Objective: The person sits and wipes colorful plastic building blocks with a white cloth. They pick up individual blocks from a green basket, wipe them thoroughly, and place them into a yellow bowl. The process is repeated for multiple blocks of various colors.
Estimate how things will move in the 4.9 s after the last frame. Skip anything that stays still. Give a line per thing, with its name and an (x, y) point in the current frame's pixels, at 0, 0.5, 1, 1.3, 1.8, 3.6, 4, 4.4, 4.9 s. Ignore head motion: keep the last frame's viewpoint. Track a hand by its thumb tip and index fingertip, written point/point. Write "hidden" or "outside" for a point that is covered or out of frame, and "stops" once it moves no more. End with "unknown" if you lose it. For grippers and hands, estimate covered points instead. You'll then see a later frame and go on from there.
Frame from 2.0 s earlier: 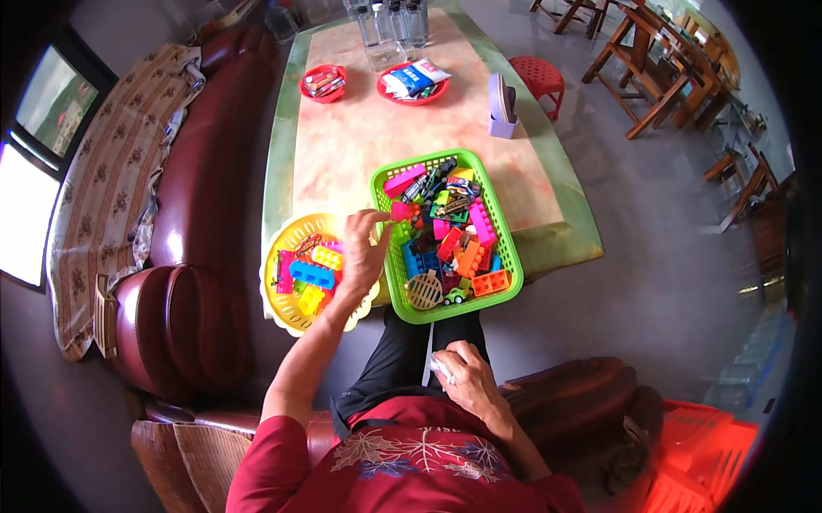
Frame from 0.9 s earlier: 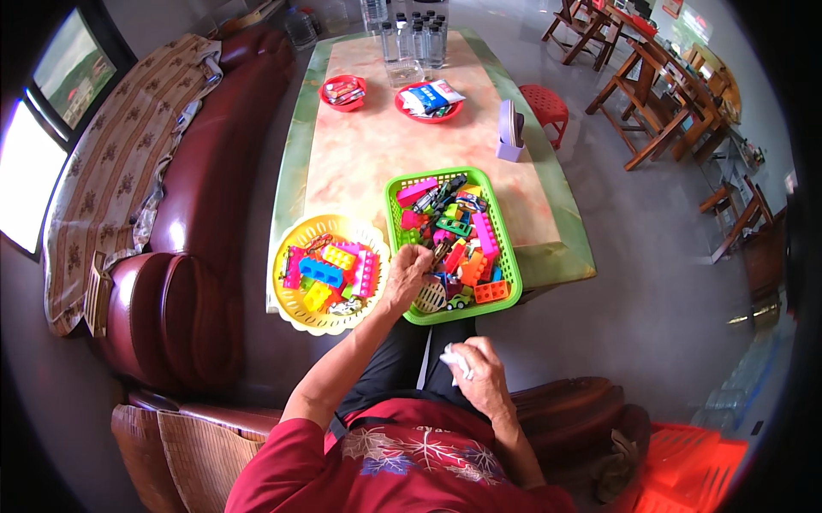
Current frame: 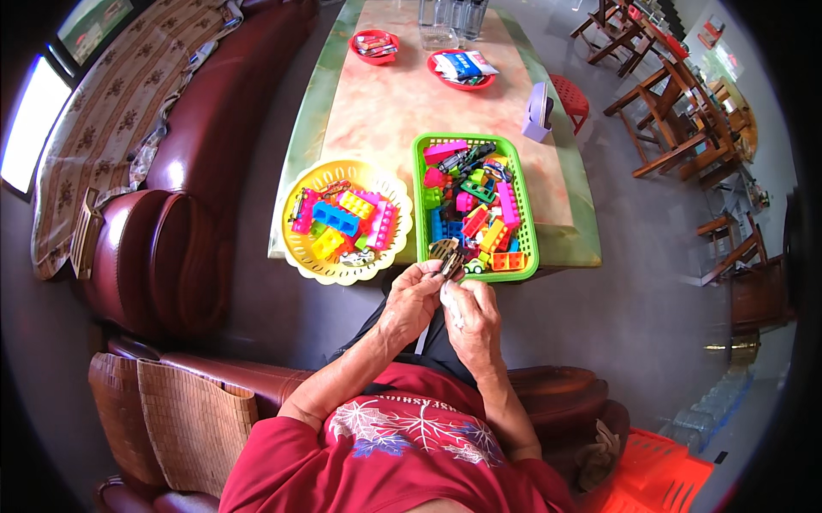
white cloth: (451, 295) (451, 288) (455, 298) (475, 283) (498, 275) (461, 307) (457, 316) (453, 323) (447, 328)
brown and gold toy car: (451, 264) (453, 261) (450, 275) (453, 285) (450, 285) (433, 290) (436, 300) (368, 249) (322, 183)
left hand: (439, 274)/(443, 263) (443, 271)/(446, 260) (439, 274)/(445, 275) (446, 280)/(455, 274) (442, 280)/(449, 271) (425, 269)/(445, 281) (454, 296)/(456, 291) (382, 258)/(376, 251) (330, 191)/(314, 186)
right hand: (450, 301)/(448, 286) (452, 291)/(451, 279) (450, 298)/(458, 280) (473, 284)/(483, 267) (495, 274)/(506, 257) (459, 307)/(464, 289) (456, 314)/(457, 303) (450, 325)/(452, 313) (443, 331)/(446, 316)

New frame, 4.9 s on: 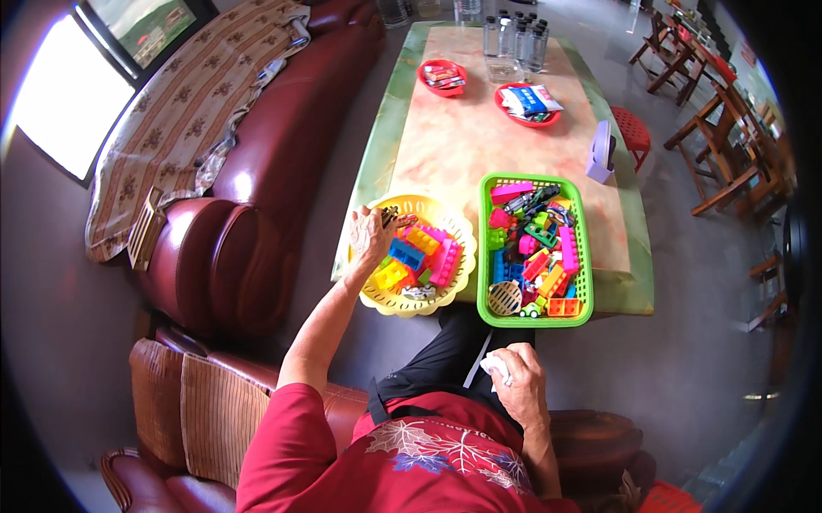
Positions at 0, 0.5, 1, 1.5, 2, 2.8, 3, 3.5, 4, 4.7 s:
white cloth: (496, 368) (499, 361) (516, 361) (547, 342) (534, 310) (515, 310) (496, 321) (521, 320) (500, 356) (504, 339)
green toy car: (541, 235) (541, 235) (541, 235) (535, 249) (512, 325) (502, 327) (496, 295) (492, 317) (485, 311) (500, 312)
left hand: (396, 223)/(380, 217) (399, 218)/(385, 200) (528, 242)/(537, 228) (540, 263)/(528, 243) (514, 341)/(525, 324) (498, 314)/(516, 306) (482, 299)/(507, 298) (482, 305)/(502, 299) (475, 299)/(498, 295) (492, 313)/(505, 309)
right hand: (492, 370)/(496, 356) (492, 363)/(501, 352) (511, 362)/(519, 349) (541, 344)/(554, 328) (531, 311)/(541, 293) (513, 308)/(516, 293) (495, 324)/(500, 307) (518, 322)/(525, 303) (495, 358)/(498, 340) (503, 342)/(506, 326)

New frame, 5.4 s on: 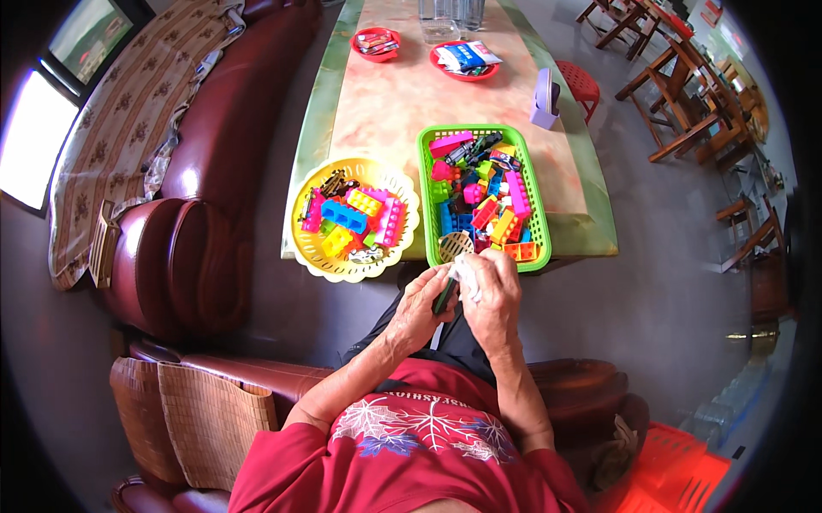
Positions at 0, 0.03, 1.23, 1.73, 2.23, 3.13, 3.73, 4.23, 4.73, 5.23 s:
white cloth: (465, 277) (468, 276) (486, 280) (461, 291) (455, 288) (447, 301) (454, 294) (459, 333) (453, 325) (439, 337)
green toy car: (444, 295) (444, 295) (452, 289) (445, 295) (437, 295) (442, 312) (438, 296) (433, 290) (438, 295) (434, 297)
left hand: (443, 270)/(458, 265) (444, 272)/(458, 267) (460, 309)/(464, 269) (456, 306)/(459, 274) (458, 304)/(456, 268) (435, 279)/(446, 266) (431, 272)/(451, 264) (422, 270)/(440, 262) (423, 278)/(446, 275) (423, 276)/(447, 275)
right hand: (465, 279)/(467, 259) (469, 274)/(471, 256) (484, 280)/(484, 265) (467, 291)/(461, 274) (458, 293)/(454, 268) (451, 305)/(442, 284) (454, 297)/(456, 272) (458, 326)/(460, 305) (454, 319)/(465, 294) (432, 342)/(425, 330)

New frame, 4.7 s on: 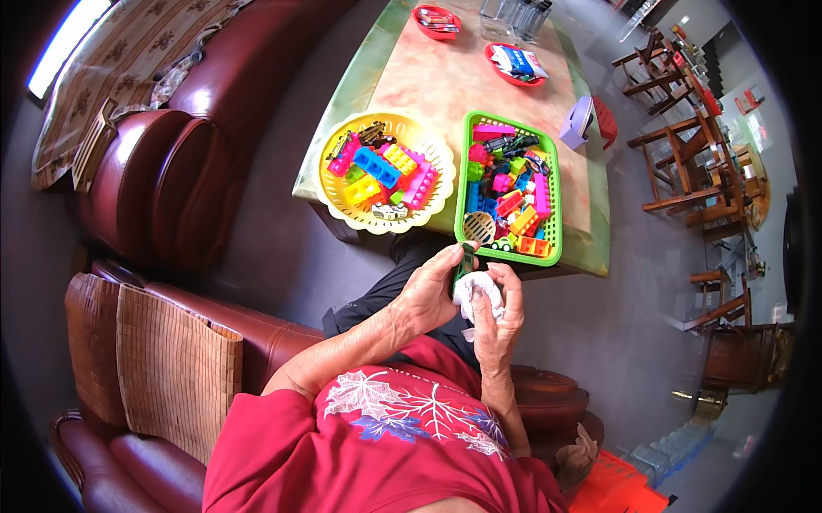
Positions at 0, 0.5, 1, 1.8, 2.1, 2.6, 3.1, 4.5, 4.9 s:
white cloth: (477, 295) (462, 304) (451, 289) (466, 292) (449, 287) (477, 259) (455, 308) (452, 281) (468, 263)
green toy car: (464, 264) (457, 266) (448, 260) (445, 259) (446, 253) (454, 278) (443, 262) (448, 259) (446, 275)
left hand: (455, 244)/(475, 247) (452, 242)/(473, 247) (448, 238)/(456, 235) (438, 234)/(463, 237) (437, 235)/(457, 237) (458, 252)/(465, 254) (438, 239)/(454, 235) (446, 236)/(464, 239) (451, 242)/(467, 244)
right hand: (478, 289)/(494, 267) (451, 309)/(453, 293) (442, 298)/(440, 279) (457, 294)/(457, 276) (444, 293)/(442, 277) (471, 262)/(473, 243) (447, 313)/(443, 295) (447, 288)/(451, 268) (464, 265)/(474, 241)

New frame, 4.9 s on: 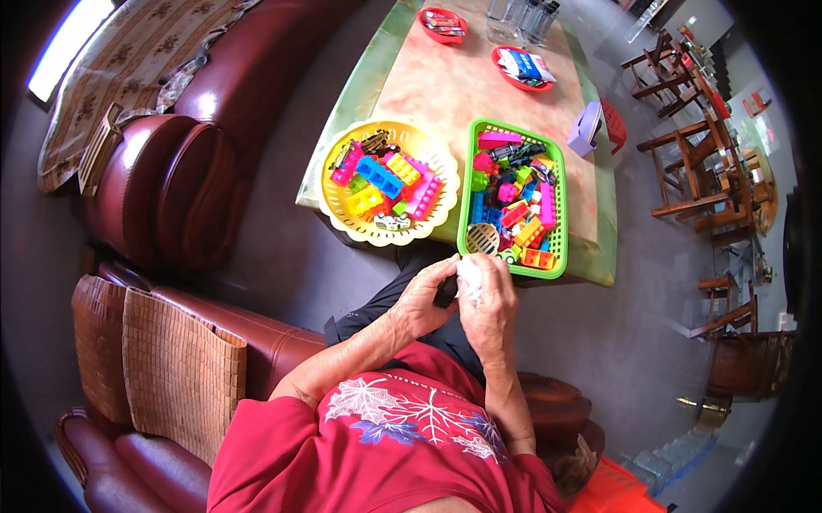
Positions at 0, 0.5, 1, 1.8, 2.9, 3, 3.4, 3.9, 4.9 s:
white cloth: (470, 278) (479, 291) (456, 320) (445, 314) (475, 295) (475, 296) (491, 306) (501, 310) (492, 264)
green toy car: (447, 290) (448, 281) (447, 270) (449, 272) (349, 183) stops
orange building block: (529, 232) (529, 232) (529, 232) (529, 232) (529, 232) (529, 232) (529, 232) (530, 229) (500, 235)
left hand: (453, 255)/(470, 257) (457, 256)/(456, 258) (442, 247)/(455, 255) (446, 252)/(453, 257) (350, 190)/(345, 167) (354, 193)/(349, 170) (461, 207)/(465, 190) (523, 240)/(521, 218) (489, 225)/(503, 228)
right hand: (466, 279)/(476, 256) (474, 296)/(481, 272) (453, 325)/(455, 302) (439, 317)/(442, 296) (468, 297)/(479, 278) (470, 299)/(482, 280) (483, 308)/(498, 292) (495, 311)/(511, 296) (490, 266)/(505, 245)

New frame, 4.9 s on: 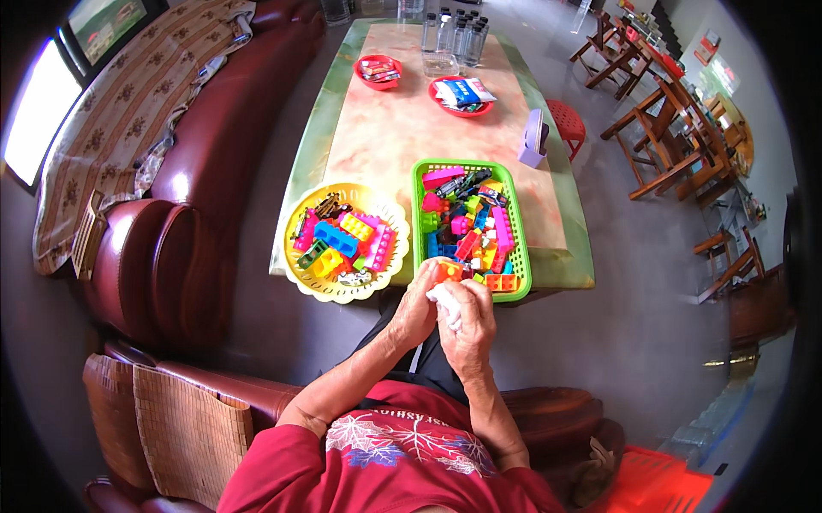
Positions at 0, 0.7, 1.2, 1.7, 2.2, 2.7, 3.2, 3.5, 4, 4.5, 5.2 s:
white cloth: (444, 301) (478, 255) (466, 283) (443, 289) (455, 304) (445, 305) (444, 286) (424, 334) (431, 314) (434, 306) (436, 309)
orange building block: (447, 272) (459, 266) (445, 297) (432, 307) (434, 312) (431, 293) (430, 305) (430, 294) (428, 282) (431, 283) (426, 312)
left hand: (436, 265)/(453, 263) (453, 250)/(461, 247) (439, 273)/(452, 270) (435, 284)/(438, 273) (438, 290)/(444, 282) (426, 277)/(437, 262) (429, 284)/(436, 270) (416, 280)/(429, 267) (416, 269)/(422, 256) (422, 277)/(439, 268) (419, 278)/(442, 281)
right hand: (445, 303)/(451, 282) (474, 256)/(482, 237) (465, 283)/(471, 267) (442, 310)/(436, 294) (454, 302)/(454, 284) (443, 308)/(450, 290) (442, 298)/(439, 286) (421, 339)/(419, 328) (428, 322)/(426, 310) (430, 312)/(429, 299) (435, 310)/(437, 294)

